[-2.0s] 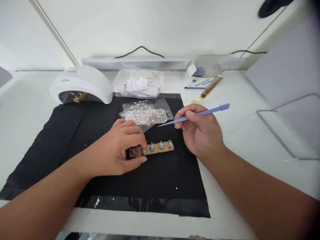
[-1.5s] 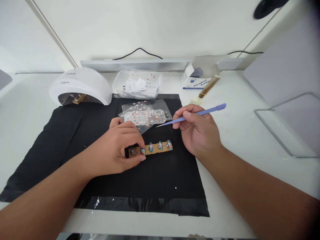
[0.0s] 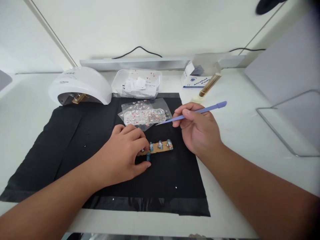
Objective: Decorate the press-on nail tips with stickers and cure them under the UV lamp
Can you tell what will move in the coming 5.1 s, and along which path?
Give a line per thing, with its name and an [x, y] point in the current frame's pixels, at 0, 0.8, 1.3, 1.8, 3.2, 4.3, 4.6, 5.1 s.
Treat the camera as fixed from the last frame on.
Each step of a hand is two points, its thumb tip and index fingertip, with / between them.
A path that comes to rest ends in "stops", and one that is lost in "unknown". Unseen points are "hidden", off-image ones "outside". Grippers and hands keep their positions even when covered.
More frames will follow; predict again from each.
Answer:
purple tweezers: [195, 113] [199, 112] [183, 146] [183, 146] [178, 156] [156, 150] stops
blue press-on nail tip: [149, 157] [139, 139] [150, 151] [151, 150] [149, 157] [141, 151] [141, 150] hidden
left hand: [147, 159]/[145, 153] [138, 138]/[138, 139] [144, 148]/[151, 151] [145, 148]/[155, 147] [152, 151]/[151, 154] [130, 150]/[137, 159] [131, 151]/[140, 159] [132, 152]/[141, 159]
right hand: [180, 109]/[178, 111] [184, 105]/[180, 109] [158, 142]/[166, 146] [156, 152]/[173, 146] [151, 162]/[171, 168] [142, 152]/[149, 154] stops

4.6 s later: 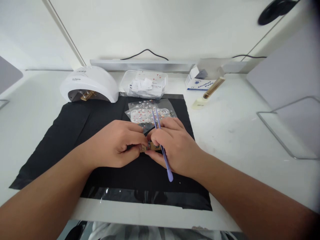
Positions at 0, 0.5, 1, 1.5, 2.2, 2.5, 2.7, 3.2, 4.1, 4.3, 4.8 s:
purple tweezers: [162, 146] [162, 146] [163, 145] [163, 145] [205, 120] [203, 118] [202, 118] [200, 118] stops
right hand: [149, 147]/[156, 149] [150, 147]/[157, 148] [149, 148]/[158, 147] [150, 150]/[158, 147] [185, 115]/[190, 116] [186, 111]/[189, 116] [184, 112]/[188, 117] [182, 112]/[185, 118] [181, 112]/[184, 115] [182, 112]/[182, 115] [180, 113]/[177, 117]

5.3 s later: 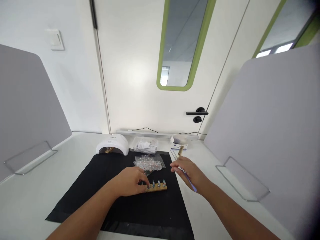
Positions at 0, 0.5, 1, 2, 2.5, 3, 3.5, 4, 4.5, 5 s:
purple tweezers: [184, 173] [180, 174] [179, 173] [172, 177] stops
left hand: [144, 189]/[150, 187] [144, 188]/[149, 187] [145, 187]/[150, 188] [143, 186]/[150, 187] [140, 185]/[149, 187] [139, 184]/[149, 186] [143, 176]/[147, 177] [138, 170]/[137, 171] [139, 168]/[140, 164] [139, 168]/[141, 162]
right hand: [174, 167]/[170, 169] [174, 172]/[168, 167] [174, 171]/[173, 169] [175, 174]/[171, 176] [178, 175]/[171, 173] [179, 175]/[172, 174] [181, 173]/[175, 173] [186, 164]/[188, 165] [181, 158]/[185, 153] [175, 158]/[179, 159]

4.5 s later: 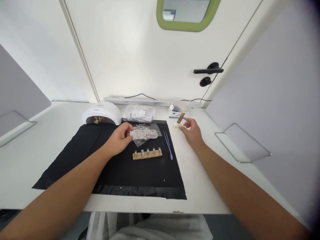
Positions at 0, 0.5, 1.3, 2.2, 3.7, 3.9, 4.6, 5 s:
cream gel polish bottle: [177, 126] [176, 124] [153, 141] [147, 143] [138, 135] stops
gold polish brush cap: [181, 118] [180, 117] [163, 128] [175, 125] [170, 133] [169, 135] stops
left hand: [132, 137]/[132, 133] [132, 137]/[133, 131] [152, 152]/[153, 137] [147, 149]/[147, 144] [140, 139]/[138, 135] stops
right hand: [180, 125]/[184, 120] [173, 126]/[176, 127] [149, 146]/[152, 137] [174, 125]/[171, 128] [165, 133]/[167, 135] [164, 135]/[165, 137] stops

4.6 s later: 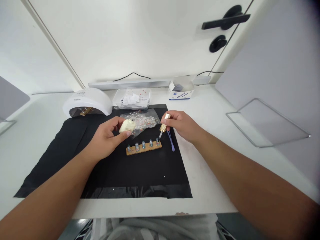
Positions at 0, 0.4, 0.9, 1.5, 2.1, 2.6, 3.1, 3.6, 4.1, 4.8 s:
cream gel polish bottle: [127, 127] [127, 126] [128, 127] [128, 128] [135, 138] [134, 138] [132, 134] [129, 131] stops
gold polish brush cap: [165, 123] [164, 125] [165, 122] [168, 117] [168, 116] [162, 123] [173, 113] [161, 127] [160, 127] [163, 126]
left hand: [131, 131]/[129, 127] [132, 131]/[129, 127] [132, 132]/[129, 127] [132, 133]/[129, 128] [136, 144]/[136, 137] [136, 144]/[137, 139] [133, 139]/[133, 134] [132, 136]/[131, 131] stops
right hand: [160, 121]/[162, 124] [160, 123]/[161, 125] [161, 121]/[162, 123] [164, 114]/[165, 117] [167, 111]/[164, 114] [158, 122]/[157, 121] [169, 109]/[167, 113] [157, 125]/[158, 130] [156, 124]/[158, 129] [158, 123]/[160, 127]

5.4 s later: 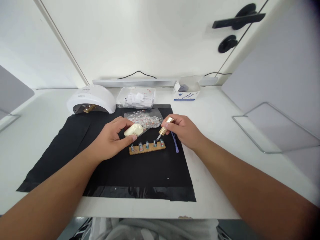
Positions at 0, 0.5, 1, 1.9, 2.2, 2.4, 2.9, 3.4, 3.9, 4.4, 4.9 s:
cream gel polish bottle: [134, 131] [136, 134] [137, 137] [137, 138] [130, 127] [129, 126] [131, 128] [131, 128] [131, 128] [132, 128] [133, 133]
gold polish brush cap: [166, 127] [173, 119] [171, 119] [162, 125] [169, 121] [160, 131] [160, 131] [160, 130] [160, 131] [160, 130] [174, 117]
left hand: [137, 135]/[136, 130] [137, 139]/[137, 133] [138, 142]/[138, 136] [138, 142]/[138, 137] [132, 132]/[131, 128] [132, 130]/[130, 127] [133, 132]/[131, 128] [133, 132]/[131, 128] [133, 133]/[131, 129] [133, 133]/[132, 129] [135, 137]/[134, 132]
right hand: [162, 124]/[164, 128] [171, 115]/[167, 118] [171, 115]/[167, 117] [159, 123]/[157, 125] [165, 117]/[164, 122] [157, 129]/[156, 134] [157, 129]/[156, 133] [157, 127]/[158, 132] [157, 128]/[157, 132] [157, 128]/[157, 132] [172, 112]/[168, 116]

